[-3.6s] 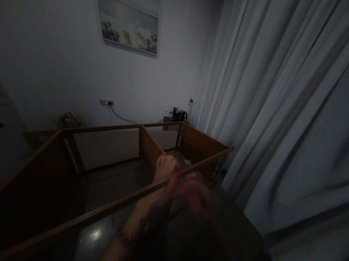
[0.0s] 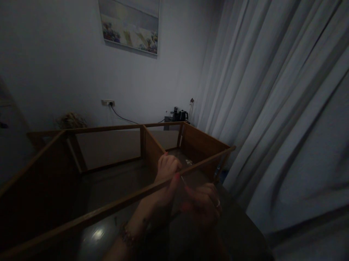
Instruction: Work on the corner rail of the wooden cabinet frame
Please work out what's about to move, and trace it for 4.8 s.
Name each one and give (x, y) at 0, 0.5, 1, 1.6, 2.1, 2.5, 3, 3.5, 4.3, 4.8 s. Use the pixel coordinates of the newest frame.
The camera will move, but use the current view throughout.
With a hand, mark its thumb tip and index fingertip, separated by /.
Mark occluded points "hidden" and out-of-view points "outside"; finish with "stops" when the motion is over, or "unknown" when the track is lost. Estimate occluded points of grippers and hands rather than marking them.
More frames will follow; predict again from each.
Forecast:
right hand: (185, 203)/(185, 192) (188, 204)/(180, 197) (188, 197)/(183, 195) (187, 202)/(179, 196) (190, 192)/(183, 194) (197, 185)/(195, 180) (198, 190)/(191, 185) (195, 192)/(182, 200) (195, 186)/(195, 205) (189, 197)/(188, 198)

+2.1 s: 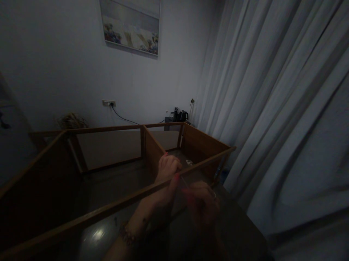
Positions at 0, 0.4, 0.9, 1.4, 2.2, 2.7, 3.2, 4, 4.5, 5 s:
right hand: (190, 193)/(183, 195) (198, 185)/(195, 180) (198, 191)/(191, 185) (195, 192)/(182, 201) (195, 187)/(195, 205) (189, 198)/(188, 199) (187, 207)/(184, 189) (193, 189)/(188, 198) (202, 186)/(201, 181) (196, 190)/(195, 200)

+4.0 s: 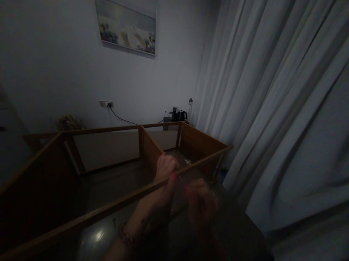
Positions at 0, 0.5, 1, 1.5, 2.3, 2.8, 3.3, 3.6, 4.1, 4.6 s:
left hand: (177, 173)/(185, 174) (177, 171)/(186, 176) (176, 172)/(180, 168) (176, 171)/(178, 169) (171, 175)/(176, 167) (173, 172)/(173, 171) (179, 179)/(184, 176) (177, 170)/(183, 174) (180, 177)/(181, 178) (180, 175)/(183, 177)
right hand: (191, 188)/(186, 197) (199, 184)/(199, 180) (193, 189)/(192, 198) (193, 190)/(191, 200) (193, 191)/(182, 192) (192, 191)/(177, 193) (191, 193)/(179, 199) (191, 191)/(178, 199) (189, 198)/(179, 200) (187, 198)/(173, 195)

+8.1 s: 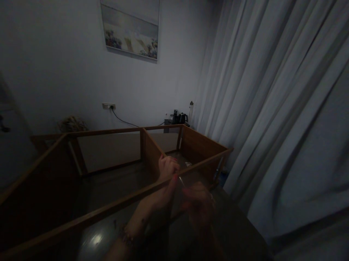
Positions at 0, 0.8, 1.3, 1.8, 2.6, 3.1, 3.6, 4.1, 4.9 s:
left hand: (183, 182)/(183, 175) (182, 178)/(184, 177) (178, 174)/(185, 176) (178, 175)/(185, 174) (177, 172)/(182, 176) stops
right hand: (185, 196)/(182, 195) (192, 187)/(188, 197) (196, 191)/(191, 190) (192, 192)/(185, 183) (193, 189)/(186, 184) (192, 189)/(188, 205) (201, 200)/(188, 189) (192, 198)/(178, 189) (184, 195)/(179, 192)

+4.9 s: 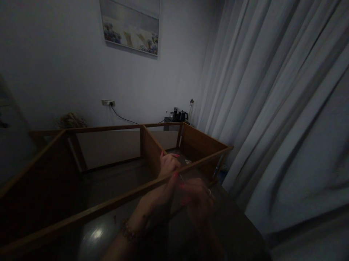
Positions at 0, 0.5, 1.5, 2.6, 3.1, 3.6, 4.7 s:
right hand: (184, 192)/(179, 189) (195, 183)/(184, 186) (196, 189)/(195, 183) (190, 191)/(181, 184) (191, 191)/(178, 188) (190, 197)/(176, 183) (192, 184)/(181, 187)

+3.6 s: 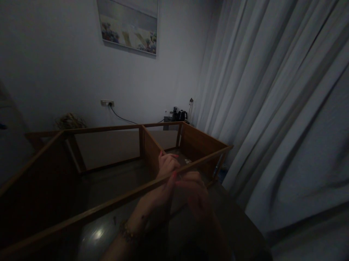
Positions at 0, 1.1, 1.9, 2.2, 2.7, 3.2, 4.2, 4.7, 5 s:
right hand: (189, 197)/(175, 184) (191, 185)/(181, 188) (193, 184)/(181, 186) (191, 188)/(181, 188) (190, 190)/(179, 182) (188, 192)/(182, 193) (190, 194)/(188, 188) (194, 196)/(190, 183) (195, 194)/(189, 183)

